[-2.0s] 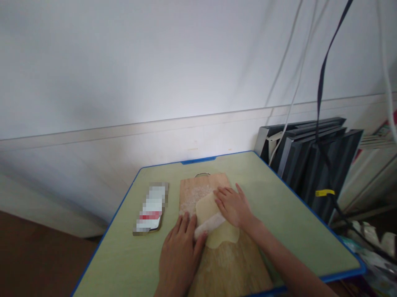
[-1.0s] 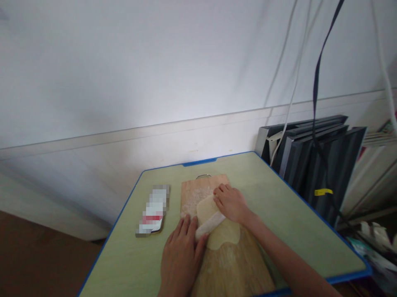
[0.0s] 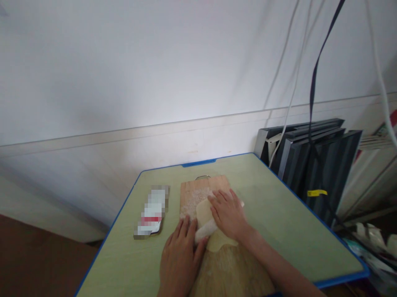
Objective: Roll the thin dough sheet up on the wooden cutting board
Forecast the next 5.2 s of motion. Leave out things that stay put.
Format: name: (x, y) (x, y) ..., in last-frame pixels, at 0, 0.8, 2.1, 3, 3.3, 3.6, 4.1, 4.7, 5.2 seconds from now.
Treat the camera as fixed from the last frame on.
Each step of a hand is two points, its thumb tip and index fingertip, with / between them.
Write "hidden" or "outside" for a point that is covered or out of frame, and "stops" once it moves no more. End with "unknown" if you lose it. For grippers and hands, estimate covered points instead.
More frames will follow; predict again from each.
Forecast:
wooden rolling pin: (214, 224) (205, 221) (198, 216) (205, 221) (203, 219) (202, 219) (207, 224) (203, 213) (207, 217)
left hand: (202, 238)/(196, 222) (196, 239)/(194, 221) (194, 241)/(190, 222) (191, 240)/(192, 222) (191, 239)/(191, 222) (190, 239)/(190, 222) (193, 244)/(191, 225) (194, 227)/(189, 212) (199, 232)/(194, 214)
right hand: (212, 207)/(208, 198) (195, 201)/(195, 193) (181, 194)/(182, 190) (201, 196)/(202, 197) (200, 194)/(201, 196) (200, 194)/(201, 196) (207, 206)/(204, 201) (195, 192)/(198, 187) (201, 197)/(202, 191)

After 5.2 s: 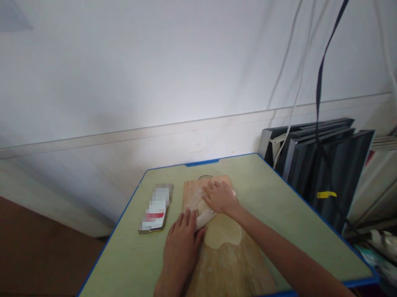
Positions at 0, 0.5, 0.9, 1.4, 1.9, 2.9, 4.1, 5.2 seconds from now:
wooden rolling pin: (208, 214) (205, 210) (205, 203) (205, 205) (207, 208) (212, 195) (215, 204) (211, 190)
left hand: (200, 229)/(196, 212) (200, 216)/(196, 207) (198, 201)/(195, 200) (193, 200)/(190, 192) (198, 207)/(194, 201) (203, 179)/(198, 177) (203, 199)/(199, 199) (203, 179)/(199, 177)
right hand: (203, 196)/(204, 190) (200, 190)/(203, 186) (200, 182)/(203, 184) (204, 187)/(205, 185) (213, 195)/(216, 198) (214, 177)/(217, 175) (218, 199)/(218, 195) (215, 175)/(219, 177)

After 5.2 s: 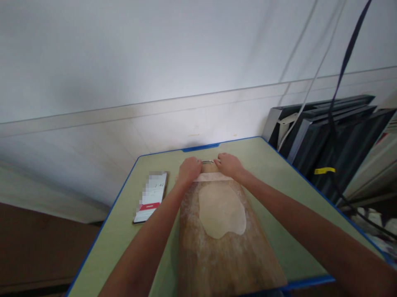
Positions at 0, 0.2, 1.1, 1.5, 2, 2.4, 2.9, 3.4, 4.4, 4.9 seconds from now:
wooden rolling pin: (210, 177) (211, 178) (212, 205) (211, 213) (212, 223) (217, 214) (219, 210) (220, 210) (221, 223) (222, 224)
left hand: (202, 166)/(197, 163) (201, 167)/(196, 164) (194, 203)/(192, 199) (193, 218)/(189, 209) (192, 235)/(193, 220) (197, 220)/(202, 209) (196, 198)/(198, 206) (196, 200)/(197, 208) (196, 221)/(197, 224) (196, 220)/(197, 223)
right hand: (215, 161)/(219, 162) (216, 162)/(220, 165) (229, 205)/(225, 198) (231, 212)/(225, 202) (235, 214)/(227, 202) (248, 205)/(240, 207) (252, 199)/(241, 189) (253, 198)/(239, 188) (261, 212)/(244, 197) (261, 214)/(243, 196)

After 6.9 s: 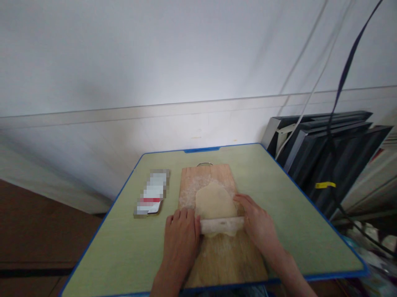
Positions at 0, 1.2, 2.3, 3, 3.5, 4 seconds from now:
wooden rolling pin: (216, 225) (218, 227) (219, 235) (217, 240) (218, 225) (216, 235)
left hand: (194, 220)/(196, 225) (196, 218)/(197, 222) (197, 226)/(199, 227) (204, 242)/(204, 215) (205, 213)/(204, 197) (192, 232)/(194, 214)
right hand: (251, 216)/(232, 203) (252, 218)/(233, 205) (254, 229)/(236, 213) (246, 232)/(238, 215) (242, 207)/(235, 196) (248, 222)/(238, 212)

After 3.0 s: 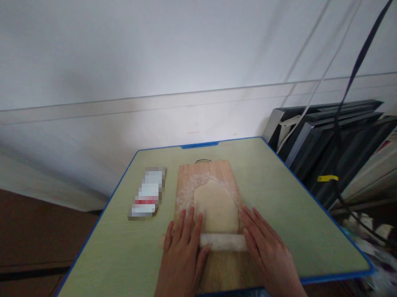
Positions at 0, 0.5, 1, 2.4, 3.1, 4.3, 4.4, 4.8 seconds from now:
wooden rolling pin: (217, 242) (218, 225) (215, 235) (217, 243) (217, 232) (215, 233) (215, 229) (215, 240)
left hand: (203, 244)/(203, 216) (204, 213)/(203, 196) (190, 233)/(192, 214) (194, 246)/(191, 220) (194, 226)/(193, 209) (193, 226)/(193, 210) (193, 218)/(194, 204) (190, 237)/(192, 217)
right hand: (247, 233)/(238, 214) (243, 206)/(235, 194) (249, 222)/(238, 210) (256, 242)/(243, 225) (249, 227)/(239, 214) (243, 219)/(236, 212) (240, 214)/(233, 208) (246, 235)/(238, 218)

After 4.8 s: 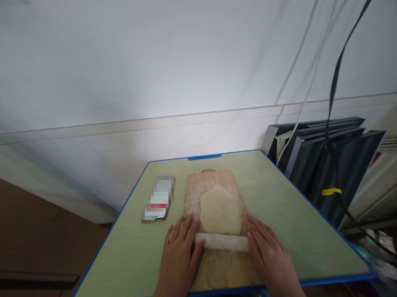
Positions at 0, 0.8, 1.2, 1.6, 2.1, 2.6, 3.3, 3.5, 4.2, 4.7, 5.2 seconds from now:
wooden rolling pin: (221, 242) (220, 238) (221, 232) (220, 240) (220, 233) (220, 233) (219, 235) (219, 234) (220, 235) (218, 224) (217, 220)
left hand: (199, 238)/(200, 220) (199, 232)/(201, 216) (200, 220)/(201, 209) (198, 238)/(199, 219) (198, 225)/(199, 214) (197, 227)/(199, 216) (197, 228)/(199, 216) (198, 228)/(199, 216) (197, 231)/(197, 214) (197, 222)/(197, 211) (199, 227)/(197, 212)
right hand: (250, 236)/(242, 221) (248, 232)/(241, 220) (246, 222)/(239, 217) (249, 229)/(240, 220) (246, 217)/(238, 214) (249, 219)/(240, 216) unknown

